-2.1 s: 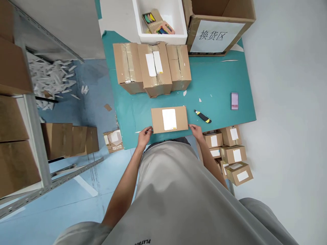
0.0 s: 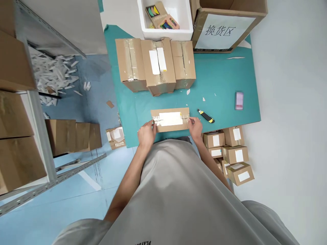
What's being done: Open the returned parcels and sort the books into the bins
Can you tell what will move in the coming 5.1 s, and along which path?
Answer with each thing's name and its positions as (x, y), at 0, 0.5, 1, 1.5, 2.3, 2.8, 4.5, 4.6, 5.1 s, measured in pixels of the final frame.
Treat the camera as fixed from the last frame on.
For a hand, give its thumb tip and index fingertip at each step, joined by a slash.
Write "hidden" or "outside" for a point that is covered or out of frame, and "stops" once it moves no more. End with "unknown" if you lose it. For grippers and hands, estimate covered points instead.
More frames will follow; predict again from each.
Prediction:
small cardboard parcel with white labels: (171, 120) (150, 122) (157, 121) (171, 114) (172, 116) (170, 121) stops
left hand: (156, 124)/(154, 120) (136, 127)/(135, 131) unknown
right hand: (190, 119)/(188, 119) (143, 138)/(135, 136) (157, 133)/(158, 121) (188, 119)/(188, 118) (191, 121)/(191, 121) (187, 117)/(189, 116) (197, 93)/(206, 89) (196, 107)/(204, 101) (203, 118)/(202, 112)

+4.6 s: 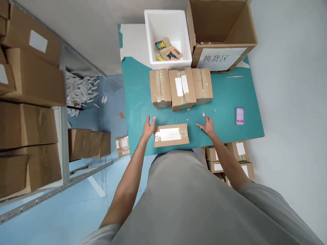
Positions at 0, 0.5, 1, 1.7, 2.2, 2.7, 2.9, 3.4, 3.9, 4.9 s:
black and yellow utility knife: (204, 131) (203, 129) (195, 128) (161, 138) (158, 140) (158, 140) (169, 137) (194, 135) (170, 136) (193, 136)
left hand: (156, 116)/(151, 114) (152, 132)/(152, 134) (158, 136)/(157, 134) (159, 141)/(160, 134) (160, 142)/(161, 134) (159, 141)/(160, 134) (159, 140)/(159, 134) (161, 137)/(159, 135) (161, 135)/(159, 135) (155, 135)/(156, 135)
right hand: (196, 122)/(204, 116) (203, 132)/(202, 126) (195, 127)/(194, 127) (164, 137)/(168, 135) (163, 138)/(168, 135) (162, 137)/(165, 134) (171, 136)/(174, 135) (194, 136)/(196, 135) (170, 135)/(170, 134) (196, 135)/(196, 132)

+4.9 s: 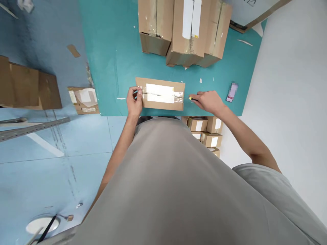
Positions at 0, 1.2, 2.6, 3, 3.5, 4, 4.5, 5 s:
small cardboard parcel with white labels: (161, 94) (176, 93) (176, 93) (176, 93) (176, 92) (173, 92) stops
black and yellow utility knife: (194, 99) (197, 92) (164, 105) (164, 111) (197, 103) (189, 106) (189, 106) (188, 109)
left hand: (140, 89)/(140, 90) (163, 84)/(163, 81) (161, 85)/(162, 81) (161, 84)/(161, 81) (162, 79)/(162, 75) (188, 99)/(189, 93) stops
right hand: (193, 100)/(192, 98) (191, 91)/(193, 91) (165, 110)/(166, 103) (167, 118)/(165, 111) (196, 103)/(195, 100) (189, 108)/(188, 102) (189, 109)/(188, 101) (188, 113)/(190, 105)

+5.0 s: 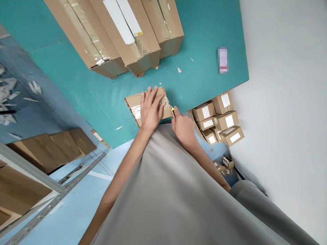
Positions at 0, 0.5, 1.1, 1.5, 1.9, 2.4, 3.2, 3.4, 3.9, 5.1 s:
small cardboard parcel with white labels: (149, 106) (148, 106) (148, 106) (147, 105) (149, 106) (150, 108) (136, 111) (128, 116) (153, 105) (151, 106)
black and yellow utility knife: (173, 111) (172, 114) (174, 115) (169, 103) (174, 113) (173, 112) (174, 105) (162, 105) (179, 98) (152, 107)
left hand: (166, 102)/(164, 94) (166, 103)/(165, 94) (166, 103)/(165, 93) (166, 103)/(165, 93) (165, 103)/(164, 94) (167, 104)/(166, 95) (119, 124)/(114, 109) (119, 130)/(108, 118) (142, 118)/(134, 107) (141, 117)/(135, 107)
right hand: (174, 116)/(175, 105) (174, 119)/(175, 112) (175, 117)/(174, 106) (171, 109)/(172, 101) (174, 114)/(173, 106) (174, 116)/(174, 111) (167, 97)/(167, 102) (156, 98)/(157, 104) (174, 99)/(175, 99) (154, 106)/(154, 109)

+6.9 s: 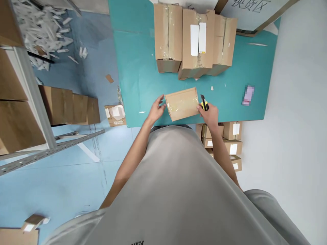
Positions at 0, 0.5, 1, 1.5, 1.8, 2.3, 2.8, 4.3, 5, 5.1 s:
black and yellow utility knife: (205, 104) (179, 113) (170, 112) (170, 114) (171, 117) (171, 114) (171, 112) (202, 116) (199, 111) (200, 115)
right hand: (197, 104)/(199, 106) (179, 115)/(179, 109) (172, 114)/(174, 107) (171, 119)/(173, 113) (176, 124)/(173, 115) (172, 116)/(172, 110) (171, 113)/(172, 107) (200, 117)/(199, 110) (198, 115)/(201, 109) (200, 118)/(202, 112)

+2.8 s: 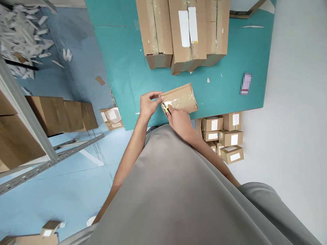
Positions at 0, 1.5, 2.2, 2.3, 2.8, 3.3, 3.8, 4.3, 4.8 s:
small cardboard parcel with white labels: (179, 100) (180, 102) (178, 102) (179, 101) (178, 101) (181, 104) (180, 101) (175, 105) (163, 108)
black and yellow utility knife: (168, 110) (200, 111) (197, 106) (198, 110) (197, 103) (199, 115) (201, 119) (209, 96) (209, 99)
left hand: (165, 96)/(163, 94) (193, 110)/(194, 97) (192, 109)/(193, 93) (192, 109)/(193, 92) (191, 109)/(193, 92) (193, 109)/(195, 93) (193, 107)/(192, 92) (184, 111)/(181, 98) (148, 113)/(145, 103)
right hand: (169, 112)/(168, 105) (198, 112)/(197, 105) (197, 111)/(199, 103) (198, 114)/(200, 107) (198, 106)/(199, 99) (199, 118)/(199, 116) (199, 111)/(195, 110) (208, 100)/(211, 94) (181, 103)/(179, 104)

